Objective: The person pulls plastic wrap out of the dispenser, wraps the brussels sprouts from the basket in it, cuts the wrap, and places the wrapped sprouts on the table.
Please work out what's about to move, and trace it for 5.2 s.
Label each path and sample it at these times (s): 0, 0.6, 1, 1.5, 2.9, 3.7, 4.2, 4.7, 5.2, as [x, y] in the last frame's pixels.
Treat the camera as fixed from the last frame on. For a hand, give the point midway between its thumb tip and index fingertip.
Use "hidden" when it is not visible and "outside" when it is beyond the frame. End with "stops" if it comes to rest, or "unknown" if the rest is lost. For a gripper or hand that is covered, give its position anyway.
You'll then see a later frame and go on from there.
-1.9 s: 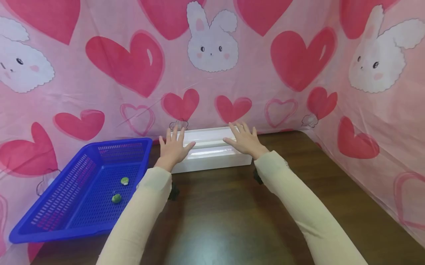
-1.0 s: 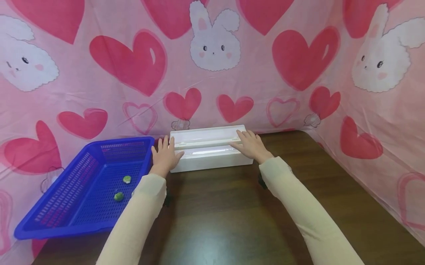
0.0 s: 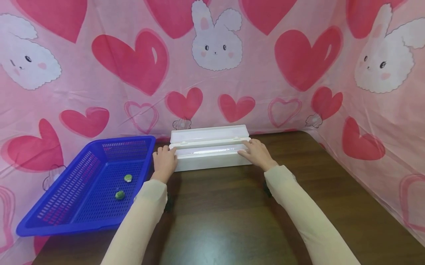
left hand: [175, 152] [175, 156] [175, 155] [174, 153] [169, 145] [166, 140] [163, 139] [161, 139] [158, 142]
right hand: [240, 147] [245, 150] [245, 149] [245, 146] [248, 138] [250, 133] [251, 133] [254, 135] [256, 140]

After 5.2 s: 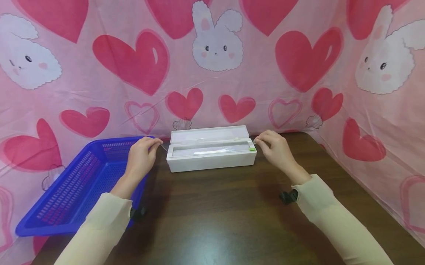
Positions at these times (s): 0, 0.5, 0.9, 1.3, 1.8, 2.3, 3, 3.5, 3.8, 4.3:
clear plastic wrap sheet: [211, 148] [210, 150] [210, 154] [210, 160] [212, 170] [213, 179] [213, 183] stops
left hand: [159, 142] [156, 149] [155, 158] [154, 167] [158, 182] [164, 199] [172, 212] [177, 213] [179, 209] [178, 209]
right hand: [256, 141] [259, 147] [260, 154] [261, 165] [264, 178] [264, 188] [258, 198] [256, 201] stops

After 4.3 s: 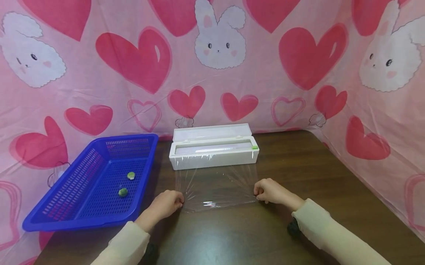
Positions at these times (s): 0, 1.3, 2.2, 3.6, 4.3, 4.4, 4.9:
left hand: [181, 207] [178, 198] [186, 189] [129, 159] [120, 173] [119, 172] [118, 164]

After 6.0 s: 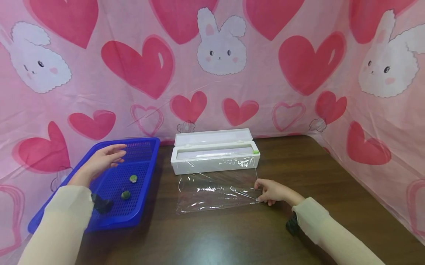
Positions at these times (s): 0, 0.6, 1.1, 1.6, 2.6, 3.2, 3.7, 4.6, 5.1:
light green brussels sprout: [133, 179] [133, 179] [133, 179] [133, 179] [135, 178] [136, 176] [137, 174] [140, 158] [157, 151]
left hand: [122, 150] [127, 155] [129, 163] [129, 173] [131, 180] [132, 177] [133, 174] [133, 158] [150, 151]

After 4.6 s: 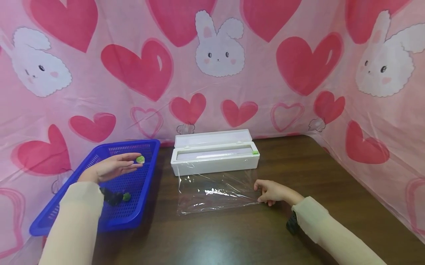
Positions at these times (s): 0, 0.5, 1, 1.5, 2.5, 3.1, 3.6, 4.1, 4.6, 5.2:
clear plastic wrap sheet: [217, 188] [217, 188] [218, 189] [217, 188] [225, 183] [224, 184] [224, 183] [221, 185] [218, 186] [217, 186]
light green brussels sprout: [140, 160] [157, 152] [182, 152] [206, 163] [224, 194] stops
left hand: [133, 160] [150, 152] [177, 152] [202, 166] [223, 194] [222, 194] [220, 193] [213, 188] [203, 189] [195, 200]

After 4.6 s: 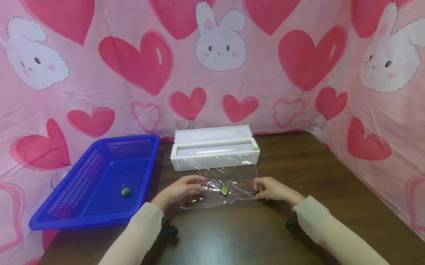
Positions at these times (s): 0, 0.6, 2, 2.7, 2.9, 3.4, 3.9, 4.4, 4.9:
left hand: [203, 186] [195, 196] [183, 204] [182, 196] [182, 194] [181, 192] [183, 195] [185, 199] [186, 200]
right hand: [257, 196] [259, 200] [261, 199] [259, 191] [259, 189] [259, 187] [257, 188] stops

